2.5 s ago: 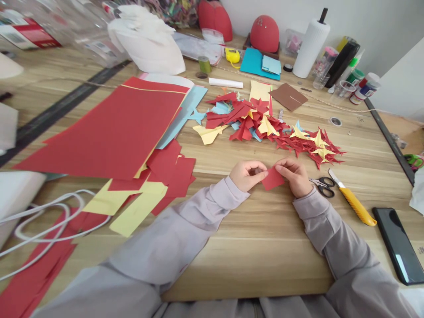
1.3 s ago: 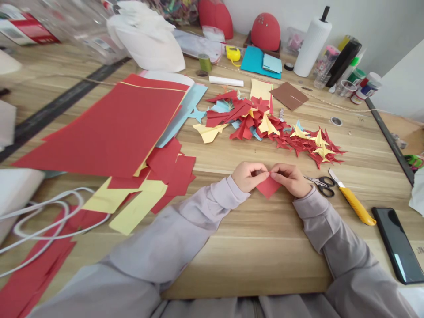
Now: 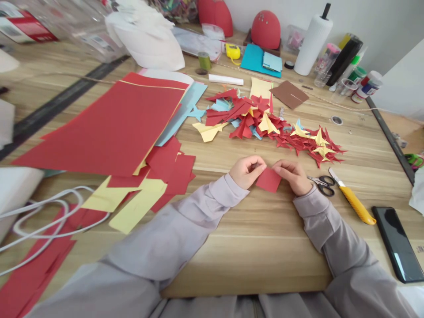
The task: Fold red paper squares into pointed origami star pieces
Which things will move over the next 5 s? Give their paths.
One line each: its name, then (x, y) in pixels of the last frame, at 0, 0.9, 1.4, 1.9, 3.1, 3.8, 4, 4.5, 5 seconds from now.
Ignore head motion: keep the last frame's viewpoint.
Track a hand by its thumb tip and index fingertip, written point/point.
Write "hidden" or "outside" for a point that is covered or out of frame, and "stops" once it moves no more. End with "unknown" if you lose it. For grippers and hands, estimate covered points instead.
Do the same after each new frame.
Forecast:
small red paper square: (268, 180) (268, 175) (267, 172) (267, 169) (266, 162) (268, 174) (266, 175) (267, 177) (265, 168)
left hand: (268, 166)/(264, 171) (268, 162)/(263, 166) (267, 160)/(262, 164) (269, 165)/(269, 163) (265, 163)/(263, 149) (269, 168)/(268, 164) (268, 166)/(267, 165) (270, 168)/(267, 171) (263, 159)/(264, 156)
right hand: (274, 168)/(273, 173) (279, 164)/(282, 170) (274, 167)/(276, 167) (274, 169)/(277, 166) (273, 167)/(271, 161) (271, 167)/(272, 170) (271, 168)/(273, 173) (271, 168)/(272, 175) (272, 168)/(272, 166)

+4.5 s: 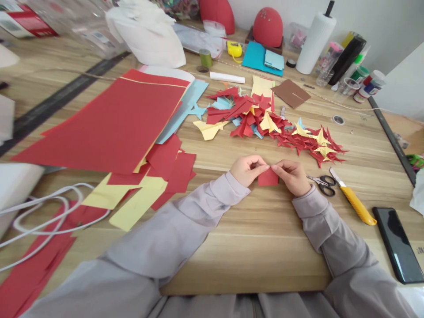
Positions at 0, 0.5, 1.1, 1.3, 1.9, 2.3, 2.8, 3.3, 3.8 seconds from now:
small red paper square: (268, 177) (266, 167) (270, 165) (270, 167) (263, 157) (266, 154) (264, 148) (271, 122) (295, 82)
left hand: (271, 167)/(267, 170) (264, 158)/(265, 156) (264, 162)/(268, 157) (268, 161)/(266, 158) (261, 151)/(250, 132) (262, 156)/(263, 146) (267, 158)/(266, 144) (276, 131)/(272, 119) (293, 107)/(293, 97)
right hand: (272, 167)/(273, 174) (273, 168)/(273, 165) (278, 162)/(276, 162) (285, 157)/(276, 162) (275, 167)/(278, 159) (277, 162)/(276, 159) (269, 171)/(266, 155) (274, 146)/(274, 137) (301, 119)/(298, 120)

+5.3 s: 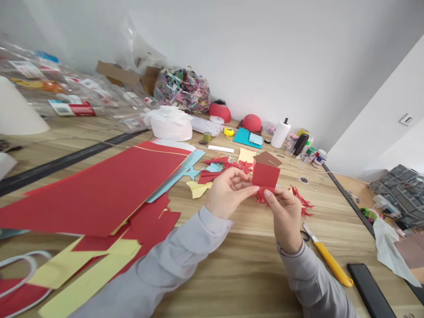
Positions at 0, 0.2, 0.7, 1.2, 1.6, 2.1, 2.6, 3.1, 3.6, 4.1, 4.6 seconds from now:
small red paper square: (265, 178) (266, 177) (269, 178) (264, 193) (251, 201) stops
left hand: (261, 188)/(246, 180) (258, 182)/(247, 180) (262, 189)/(257, 183) (258, 202)/(257, 193) (251, 211)/(247, 204) (250, 210)/(246, 205) (250, 211)/(246, 205) (250, 210)/(246, 206) (248, 208)/(246, 205) (249, 210)/(249, 207) (251, 212)/(251, 210)
right hand: (266, 193)/(265, 191) (267, 192)/(266, 190) (268, 193)/(267, 191) (264, 204)/(263, 205) (253, 212)/(253, 211) stops

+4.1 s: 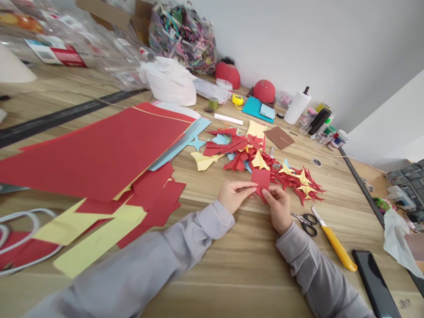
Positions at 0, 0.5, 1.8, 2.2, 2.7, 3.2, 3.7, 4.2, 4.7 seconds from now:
left hand: (258, 190)/(258, 185) (260, 192)/(259, 189) (257, 191)/(258, 190) (258, 190)/(258, 190) (258, 191)/(258, 190) (259, 191)/(258, 191) (260, 189)/(251, 173) (261, 192)/(247, 168) (259, 187)/(248, 168)
right hand: (263, 191)/(263, 191) (262, 192)/(263, 192) (257, 194)/(253, 197) (257, 194)/(252, 198) (256, 194)/(254, 200) (256, 195)/(253, 199) (257, 195)/(255, 198) (258, 194)/(256, 197) (256, 192)/(264, 200)

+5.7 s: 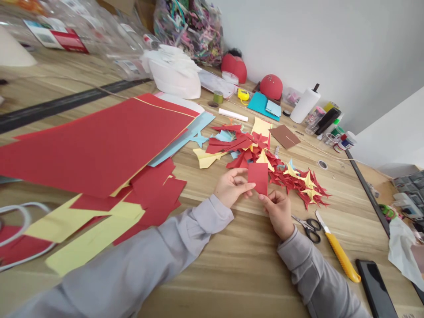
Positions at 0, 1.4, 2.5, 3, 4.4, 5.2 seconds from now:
small red paper square: (258, 178) (269, 188) (260, 184) (255, 178) (259, 186) (266, 182)
left hand: (258, 183)/(250, 170) (265, 192)/(262, 184) (262, 195)/(260, 182) (259, 189)/(255, 181) (266, 200)/(260, 185) (263, 193)/(258, 174)
right hand: (259, 194)/(267, 204) (263, 199)/(262, 205) (261, 201)/(271, 206) (276, 191)/(279, 200) (265, 200)/(270, 205) (270, 195)/(275, 200)

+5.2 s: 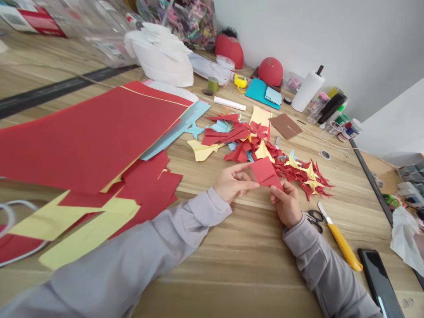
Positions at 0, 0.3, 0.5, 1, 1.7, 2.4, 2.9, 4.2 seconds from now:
small red paper square: (266, 174) (266, 172) (264, 174) (264, 174) (261, 166) (267, 178) (261, 189) (266, 179)
left hand: (263, 186)/(257, 167) (266, 190)/(255, 178) (266, 187)/(259, 187) (259, 178)/(257, 185) (255, 171)/(255, 173) (262, 181)/(261, 183) (260, 182)/(259, 170) (265, 191)/(261, 180)
right hand: (270, 187)/(275, 193) (270, 186)/(273, 191) (266, 190)/(268, 194) (262, 192)/(271, 201) (271, 185)/(269, 194) (268, 188)/(266, 186) (266, 192)/(276, 169) (269, 190)/(273, 180)

